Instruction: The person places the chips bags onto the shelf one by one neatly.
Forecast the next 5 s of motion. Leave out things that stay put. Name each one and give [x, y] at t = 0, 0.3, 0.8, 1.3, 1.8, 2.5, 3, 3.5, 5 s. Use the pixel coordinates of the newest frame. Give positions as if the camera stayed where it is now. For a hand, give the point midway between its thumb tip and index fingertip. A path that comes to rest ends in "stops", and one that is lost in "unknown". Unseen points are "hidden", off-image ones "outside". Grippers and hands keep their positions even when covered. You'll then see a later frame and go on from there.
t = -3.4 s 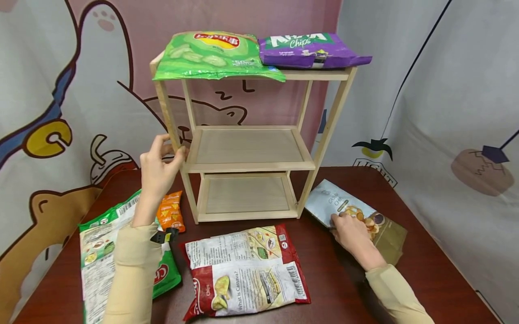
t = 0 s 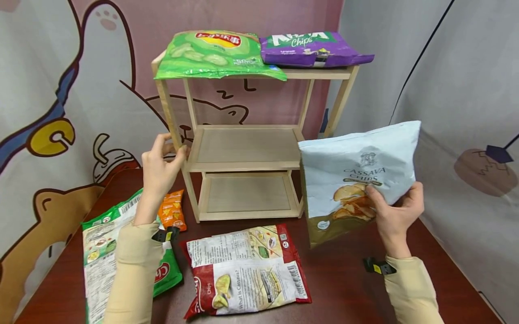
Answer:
light blue and brown cassava chips bag: [357, 183] [311, 178] [275, 167] [254, 162] [238, 161] [235, 165] [233, 157] [231, 152] [231, 147]
right hand: [387, 181] [348, 176] [309, 152] [284, 137] [274, 132] [239, 197] [234, 182] [229, 176] [231, 173]

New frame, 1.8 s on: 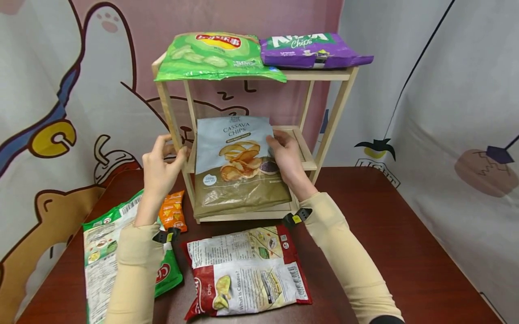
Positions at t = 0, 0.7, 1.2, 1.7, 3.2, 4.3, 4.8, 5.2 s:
light blue and brown cassava chips bag: [238, 162] [235, 166] [233, 158] [231, 153] stops
right hand: [274, 133] [239, 198] [234, 183] [229, 177] [231, 174] [240, 200] [234, 258] [237, 284]

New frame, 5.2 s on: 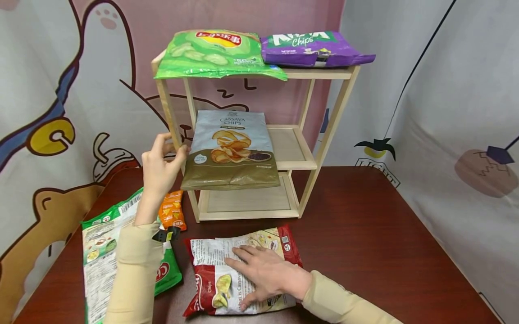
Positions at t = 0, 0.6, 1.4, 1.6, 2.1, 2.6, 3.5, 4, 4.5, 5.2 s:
red and white Chuba chips bag: [245, 272] [253, 268] [282, 255] [297, 253] [322, 242] [338, 215] [336, 213] [339, 210] [363, 187] [351, 196]
right hand: [236, 283] [250, 282] [290, 266] [302, 262] [327, 250] [356, 219] [360, 222] [370, 215] [399, 180] [358, 190]

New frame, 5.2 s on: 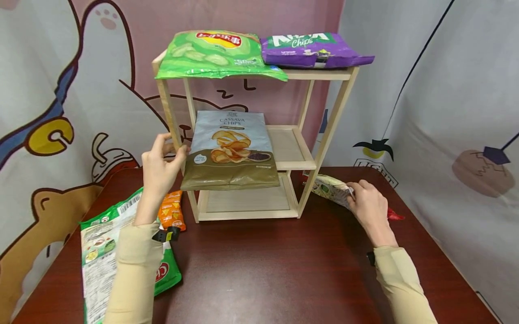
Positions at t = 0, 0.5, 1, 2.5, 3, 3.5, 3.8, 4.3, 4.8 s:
red and white Chuba chips bag: [350, 196] [353, 204] [354, 206] [356, 213] [363, 224] [359, 222] [358, 220] [365, 207] [373, 191]
right hand: [357, 190] [358, 213] [345, 222] [388, 232] [400, 222] [390, 210] [390, 201] [398, 185] [417, 169]

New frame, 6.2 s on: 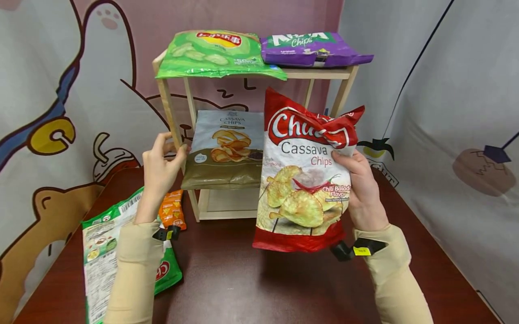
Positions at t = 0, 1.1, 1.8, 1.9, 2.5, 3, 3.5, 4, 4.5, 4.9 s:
red and white Chuba chips bag: [307, 176] [281, 143] [270, 137] [270, 137] [272, 140] [271, 144] [271, 144] [273, 141] [277, 140] [280, 140]
right hand: [337, 143] [304, 112] [296, 107] [294, 109] [303, 109] [285, 125] [253, 175] [263, 170] [269, 167] [275, 164]

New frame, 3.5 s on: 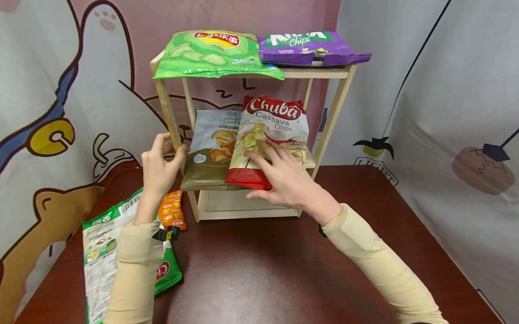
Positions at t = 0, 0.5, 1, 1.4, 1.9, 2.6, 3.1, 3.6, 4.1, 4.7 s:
right hand: [252, 175] [262, 170] [268, 167] [273, 164] [275, 166] [278, 165] [279, 172] [332, 139] [327, 140] [329, 142]

